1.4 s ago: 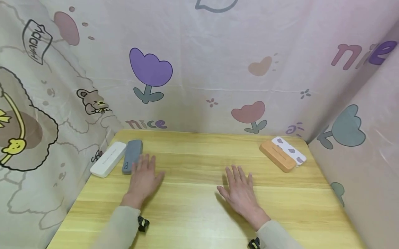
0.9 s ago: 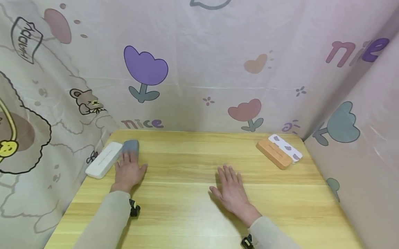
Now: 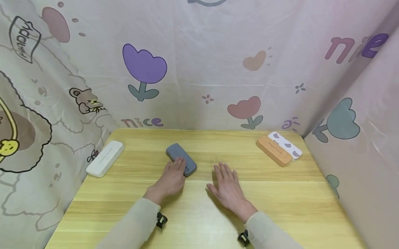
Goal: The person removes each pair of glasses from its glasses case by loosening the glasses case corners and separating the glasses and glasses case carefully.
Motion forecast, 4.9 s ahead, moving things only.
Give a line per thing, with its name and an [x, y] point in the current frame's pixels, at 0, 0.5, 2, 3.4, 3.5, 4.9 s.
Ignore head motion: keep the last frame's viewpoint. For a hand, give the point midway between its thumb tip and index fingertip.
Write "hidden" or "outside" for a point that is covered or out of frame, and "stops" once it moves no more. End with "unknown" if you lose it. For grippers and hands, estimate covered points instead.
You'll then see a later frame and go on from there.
blue-gray glasses case: [181, 160] [199, 166] [198, 177] [194, 177] stops
left hand: [179, 169] [201, 180] [179, 179] stops
right hand: [208, 176] [205, 175] [205, 179] [201, 181] [200, 180] [202, 177]

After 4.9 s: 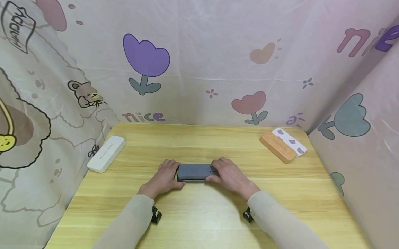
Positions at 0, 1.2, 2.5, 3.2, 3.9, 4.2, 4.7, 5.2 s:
thin wire-frame glasses: hidden [198, 175] [198, 175] [197, 175] [198, 175] [202, 173] [224, 176] [254, 175]
right hand: [205, 174] [207, 162] [198, 172] [200, 173] [200, 174] [202, 173] [225, 176] [257, 175]

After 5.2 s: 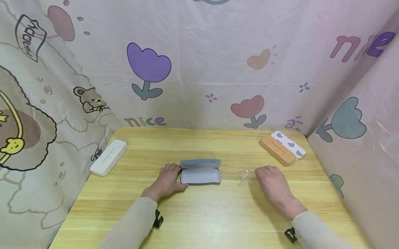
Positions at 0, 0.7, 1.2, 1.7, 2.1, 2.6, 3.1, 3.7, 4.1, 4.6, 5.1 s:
thin wire-frame glasses: [253, 176] [283, 173] [293, 174] [295, 175] stops
right hand: [257, 177] [285, 175] [296, 174] [299, 175] [297, 173] [256, 161] [215, 160] [212, 164] [212, 167] stops

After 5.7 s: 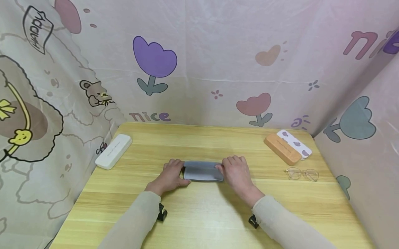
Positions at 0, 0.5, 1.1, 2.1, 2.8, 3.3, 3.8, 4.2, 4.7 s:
blue-gray glasses case: [203, 172] [203, 171] [203, 171] [194, 165] [174, 152] [168, 144] [168, 143] stops
left hand: [184, 174] [185, 174] [184, 172] [186, 177] [167, 162] [161, 154] [160, 152] [139, 149] [121, 152]
right hand: [217, 168] [216, 178] [215, 180] [202, 181] [182, 163] [176, 157] unknown

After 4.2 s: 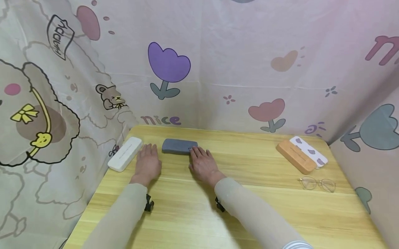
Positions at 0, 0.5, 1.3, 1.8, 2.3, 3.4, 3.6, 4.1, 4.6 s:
white glasses case with lettering: [125, 154] [125, 153] [132, 158] [139, 161] [150, 167] [189, 168] [198, 169] [220, 174] [227, 182]
left hand: [151, 153] [133, 155] [138, 161] [146, 166] [156, 173] [192, 181] [195, 181] [203, 183] [209, 192]

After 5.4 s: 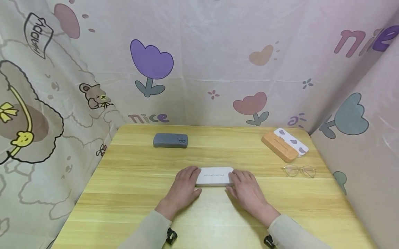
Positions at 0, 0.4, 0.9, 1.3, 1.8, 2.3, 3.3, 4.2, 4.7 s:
right hand: [226, 183] [225, 183] [225, 183] [224, 184] [220, 179] stops

